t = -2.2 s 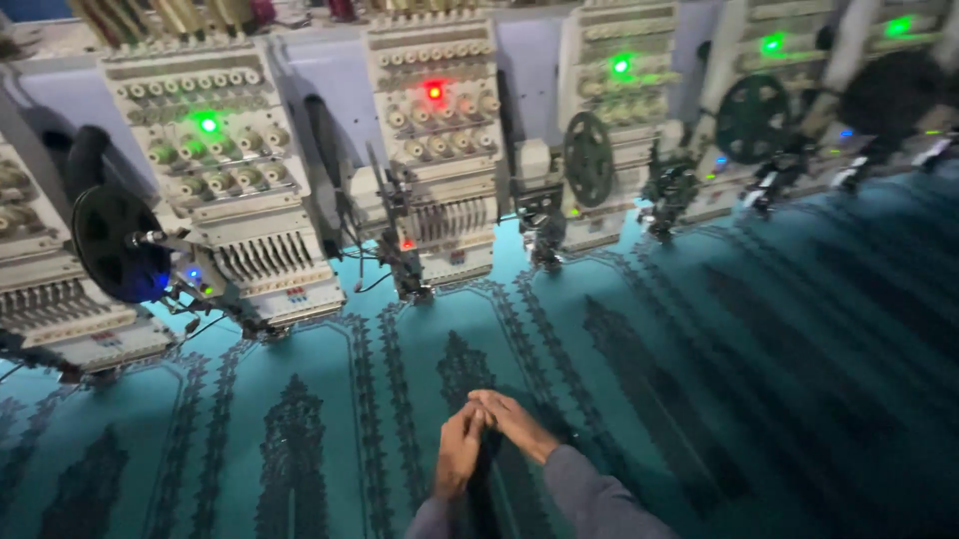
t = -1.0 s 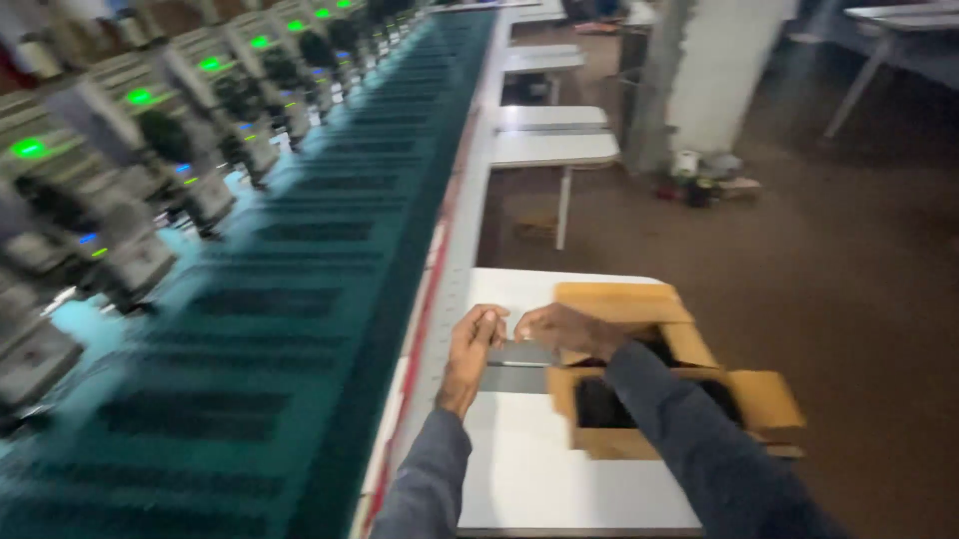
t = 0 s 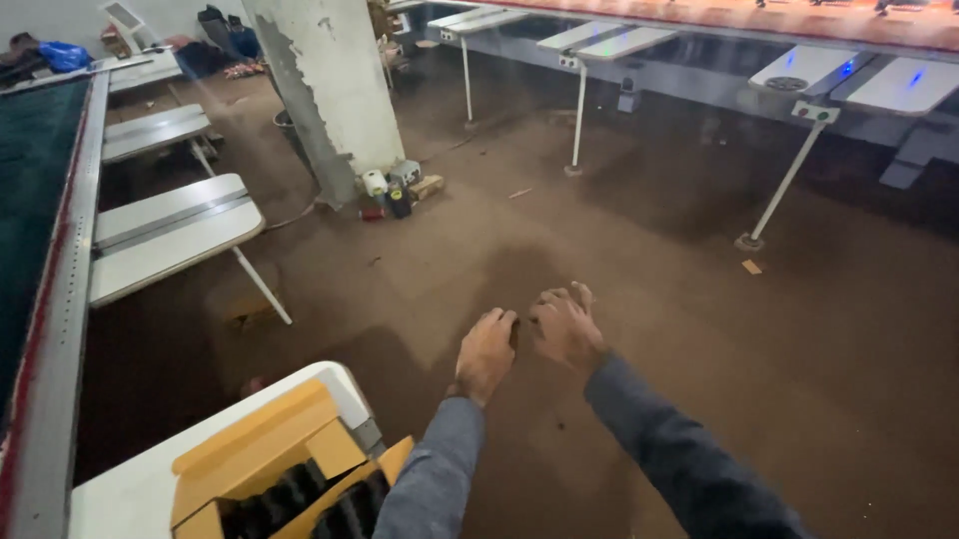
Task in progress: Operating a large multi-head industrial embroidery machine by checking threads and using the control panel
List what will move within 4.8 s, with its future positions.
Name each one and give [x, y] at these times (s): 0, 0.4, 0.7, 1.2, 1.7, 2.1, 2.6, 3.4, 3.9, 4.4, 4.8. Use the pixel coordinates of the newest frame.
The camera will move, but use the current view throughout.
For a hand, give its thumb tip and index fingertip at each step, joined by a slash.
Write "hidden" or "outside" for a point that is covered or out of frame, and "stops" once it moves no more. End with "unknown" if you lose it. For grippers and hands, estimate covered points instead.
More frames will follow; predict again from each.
left hand: [510, 338]/[514, 321] [635, 295]/[620, 289] [651, 259]/[636, 252] [571, 212]/[560, 214] [516, 238]/[500, 239] [516, 289]/[497, 284] [512, 343]/[495, 345] [475, 393]/[454, 395] [461, 414]/[440, 418] [474, 377]/[455, 383] [462, 319]/[439, 316]
right hand: [537, 339]/[536, 326] [655, 275]/[651, 273] [667, 242]/[662, 242] [591, 194]/[586, 195] [527, 212]/[500, 209] [519, 244]/[493, 254] [500, 320]/[473, 324] [472, 411]/[431, 402] [456, 411]/[429, 415] [460, 378]/[447, 386] [455, 294]/[433, 296]

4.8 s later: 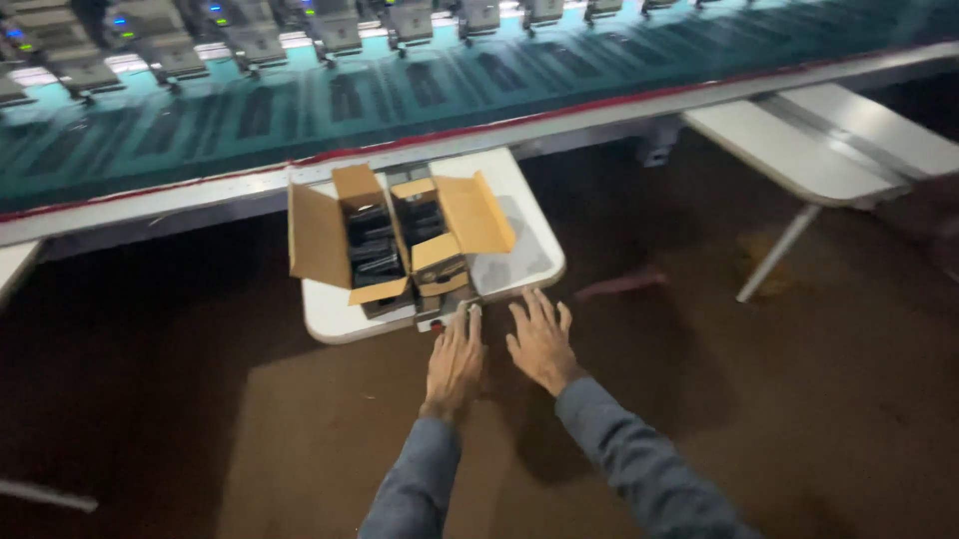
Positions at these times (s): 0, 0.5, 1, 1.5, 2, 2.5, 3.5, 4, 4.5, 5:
left hand: [484, 355]/[475, 311] [880, 346]/[890, 283] outside unknown
right hand: [508, 340]/[511, 309] [897, 358]/[924, 302] outside unknown

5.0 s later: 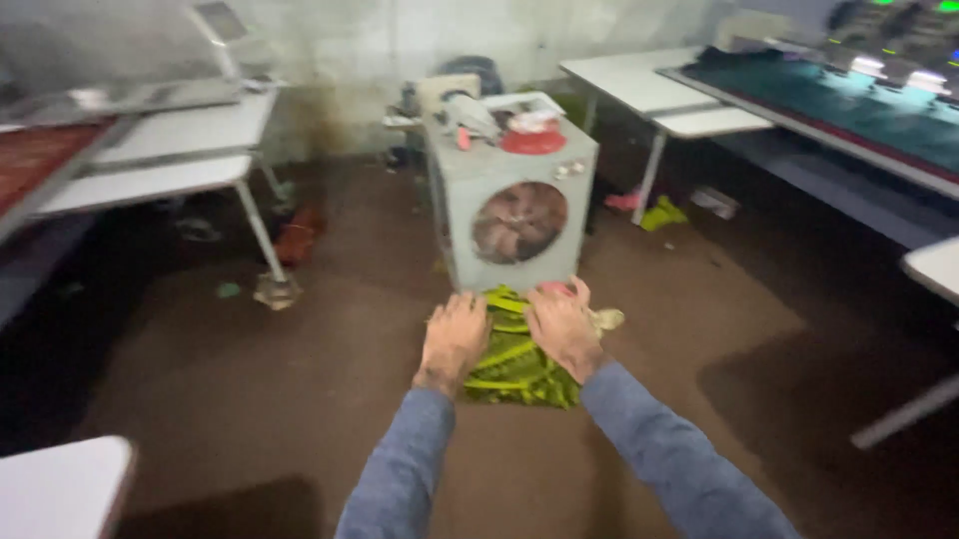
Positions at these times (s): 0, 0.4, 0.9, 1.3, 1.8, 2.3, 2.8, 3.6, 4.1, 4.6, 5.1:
left hand: [493, 320]/[481, 310] [599, 328]/[596, 311] [739, 427]/[741, 399] [941, 536]/[940, 518] outside outside outside [937, 117]/[939, 110] [956, 84]/outside outside outside
right hand: [529, 311]/[528, 306] [635, 337]/[629, 339] [769, 432]/[783, 432] outside outside outside outside [951, 121]/[956, 116] outside outside outside

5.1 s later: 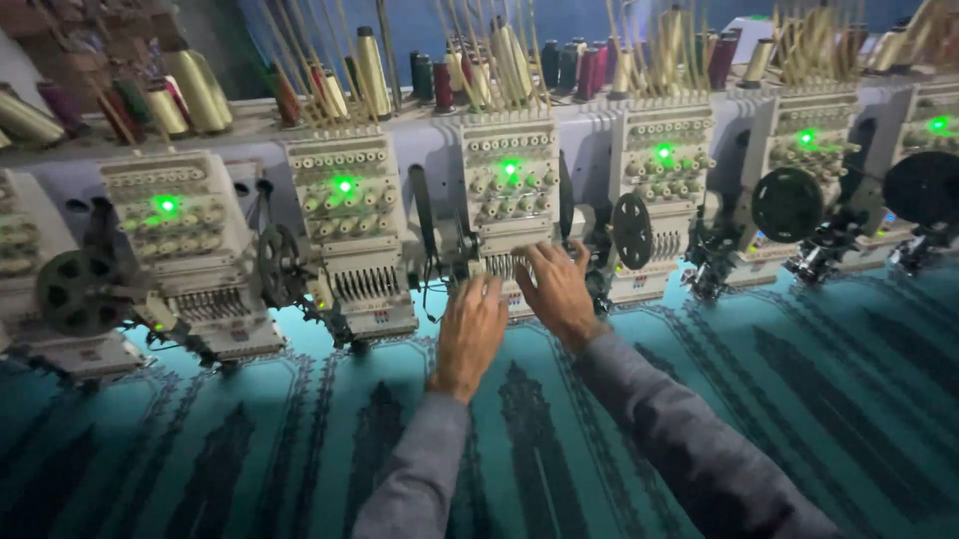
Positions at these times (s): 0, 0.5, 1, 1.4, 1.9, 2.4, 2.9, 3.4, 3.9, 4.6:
left hand: [503, 304]/[499, 286] [484, 200]/[483, 197] [488, 184]/[488, 189] [484, 183]/[486, 190] [479, 183]/[476, 180] [474, 196]/[478, 201] [475, 192]/[478, 193] [487, 178]/[488, 178] [491, 189]/[494, 189] [487, 196]/[491, 188]
right hand: [519, 272]/[516, 262] [513, 211]/[511, 196] [512, 214]/[502, 195] [503, 209]/[496, 191] [500, 192]/[491, 182] [502, 190]/[493, 183] [503, 192]/[495, 184] [507, 190]/[501, 181] [513, 197]/[516, 192] [514, 194]/[514, 182]

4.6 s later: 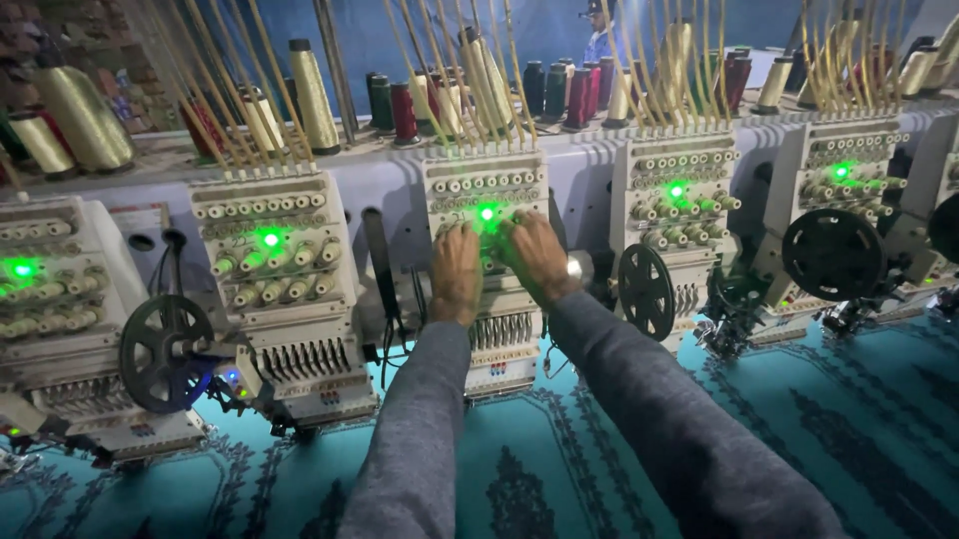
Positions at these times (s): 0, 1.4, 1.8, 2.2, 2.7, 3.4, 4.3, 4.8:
left hand: [466, 249]/[470, 239] [470, 237]/[472, 241] [469, 241]/[471, 241] [475, 245]/[475, 245] [473, 246]/[477, 251] [470, 242]/[475, 248] [444, 213]/[445, 188] [450, 184]/[450, 173]
right hand: [501, 246]/[500, 232] [498, 251]/[505, 246] [500, 245]/[501, 240] [501, 250]/[501, 246] [490, 248]/[496, 245] [494, 250]/[497, 244] [497, 244]/[484, 228] [481, 248]/[465, 226]

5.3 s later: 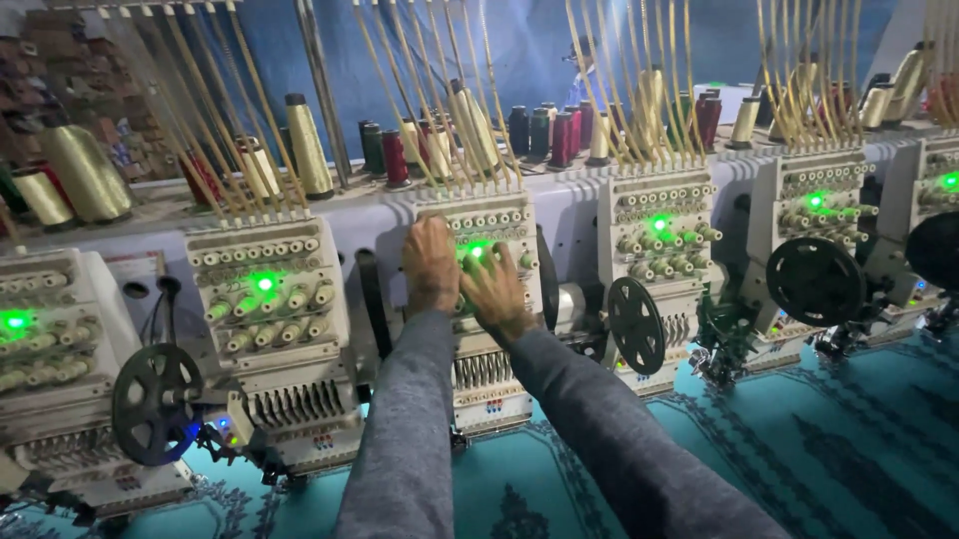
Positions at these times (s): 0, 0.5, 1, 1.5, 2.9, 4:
left hand: [440, 231]/[442, 236] [439, 241]/[440, 224] [438, 243]/[439, 230] [435, 238]/[439, 234] [467, 288]/[464, 276] [509, 407]/[510, 397]
right hand: [467, 287]/[457, 272] [466, 278]/[469, 282] [467, 283]/[466, 279] [472, 282]/[470, 273] [486, 326]/[496, 297] [479, 321]/[482, 290]

